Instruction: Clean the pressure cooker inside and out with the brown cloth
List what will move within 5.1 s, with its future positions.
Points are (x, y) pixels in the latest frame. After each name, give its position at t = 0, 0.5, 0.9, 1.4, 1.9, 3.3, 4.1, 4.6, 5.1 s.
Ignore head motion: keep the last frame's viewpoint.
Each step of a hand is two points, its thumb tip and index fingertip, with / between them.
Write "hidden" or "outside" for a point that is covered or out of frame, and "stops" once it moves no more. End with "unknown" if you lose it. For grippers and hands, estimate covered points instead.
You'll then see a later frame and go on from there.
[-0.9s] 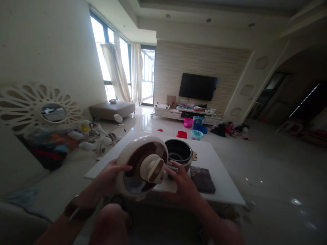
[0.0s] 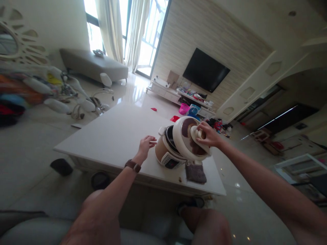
cream and brown pressure cooker lid: (192, 138) (182, 136) (178, 139) (180, 139) (180, 140) (180, 140) (180, 137) (179, 133) (180, 130)
left hand: (154, 139)/(155, 140) (159, 141)/(159, 139) (158, 142)/(158, 138) (161, 144)/(162, 137) (163, 145)/(165, 139) (165, 149)/(168, 142) (166, 151)/(166, 142) (166, 150)/(167, 144) (168, 154)/(169, 151)
right hand: (196, 139)/(197, 133) (188, 135)/(181, 130) (189, 141)/(177, 137) (193, 137)/(182, 136) (186, 138)/(177, 130) (181, 132)/(179, 129) (181, 130)/(180, 126) (179, 126)/(178, 122) (185, 175)/(188, 170)

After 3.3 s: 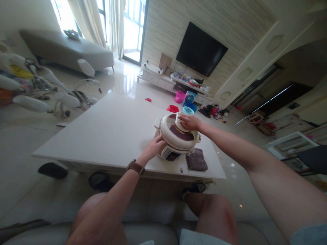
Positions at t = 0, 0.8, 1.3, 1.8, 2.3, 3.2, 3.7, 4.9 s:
cream and brown pressure cooker lid: (179, 131) (179, 128) (177, 123) stops
brown cloth: (196, 160) (196, 160) (196, 160) (196, 157) (178, 169) (143, 125) (176, 130) (176, 125)
left hand: (164, 142)/(166, 134) (165, 144)/(164, 134) (165, 143)/(165, 136) (167, 147)/(169, 143) (172, 153)/(169, 155) (135, 125)/(138, 120) (177, 140)/(184, 127) (179, 133)/(183, 126)
right hand: (179, 122)/(177, 119) (179, 120)/(177, 115) (177, 115)/(175, 111) (186, 164)/(189, 159) (180, 164)/(177, 160) (191, 143)/(188, 141) (188, 142)/(186, 138) (186, 144)/(184, 140)

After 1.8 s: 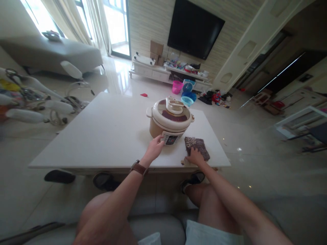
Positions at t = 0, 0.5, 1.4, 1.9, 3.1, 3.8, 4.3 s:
brown cloth: (197, 148) (180, 163) (133, 123) (173, 122) (172, 117) (150, 118) (146, 117)
left hand: (163, 142)/(165, 137) (169, 147)/(167, 150) (123, 124)/(127, 118) (173, 133)/(178, 119) (174, 126)/(178, 118) (150, 121)/(149, 120) (148, 121)/(149, 120)
right hand: (187, 157)/(189, 151) (180, 157)/(177, 154) (189, 134)/(186, 133) (185, 134)/(183, 130) (183, 137)/(181, 133) stops

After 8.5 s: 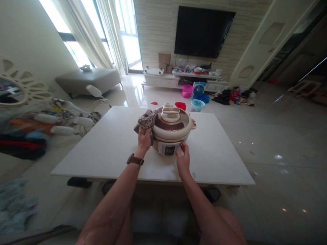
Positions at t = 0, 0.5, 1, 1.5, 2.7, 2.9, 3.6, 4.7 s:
brown cloth: (146, 122) (163, 135) (157, 138) (155, 138) (152, 136) (151, 137) (149, 141) (164, 158)
left hand: (149, 126)/(148, 123) (171, 146)/(172, 135) (167, 151)/(165, 140) (162, 148)/(161, 143) (161, 144)/(159, 141) unknown
right hand: (177, 151)/(180, 142) (176, 150)/(180, 142) (184, 147)/(182, 143) stops

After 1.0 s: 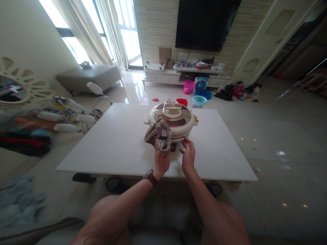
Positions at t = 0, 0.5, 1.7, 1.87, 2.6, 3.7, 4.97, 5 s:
brown cloth: (159, 135) (157, 135) (154, 132) (153, 134) (151, 138) (166, 155) (151, 140) (151, 140)
left hand: (169, 148)/(167, 137) (164, 145)/(163, 140) (163, 141)/(161, 137) unknown
right hand: (186, 143)/(184, 139) (188, 143)/(184, 140) (186, 143)/(183, 140) (186, 143)/(183, 140) (187, 143)/(183, 140) (188, 143)/(185, 140) (179, 143)/(184, 139) (179, 143)/(184, 139)

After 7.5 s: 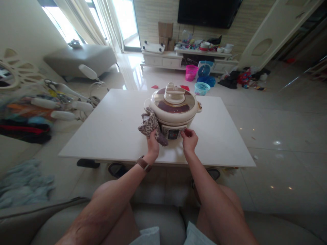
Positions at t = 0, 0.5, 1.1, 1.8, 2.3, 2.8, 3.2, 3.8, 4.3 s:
brown cloth: (152, 127) (152, 126) (152, 127) (152, 127) (152, 127) (151, 131) (146, 123) (146, 124) (163, 140)
left hand: (154, 130)/(155, 127) (154, 130)/(155, 127) (155, 130)/(156, 127) (155, 130)/(156, 128) (153, 129)/(154, 128) (152, 128)/(156, 126) (147, 121)/(151, 119) (148, 121)/(152, 120) (166, 141)/(166, 139)

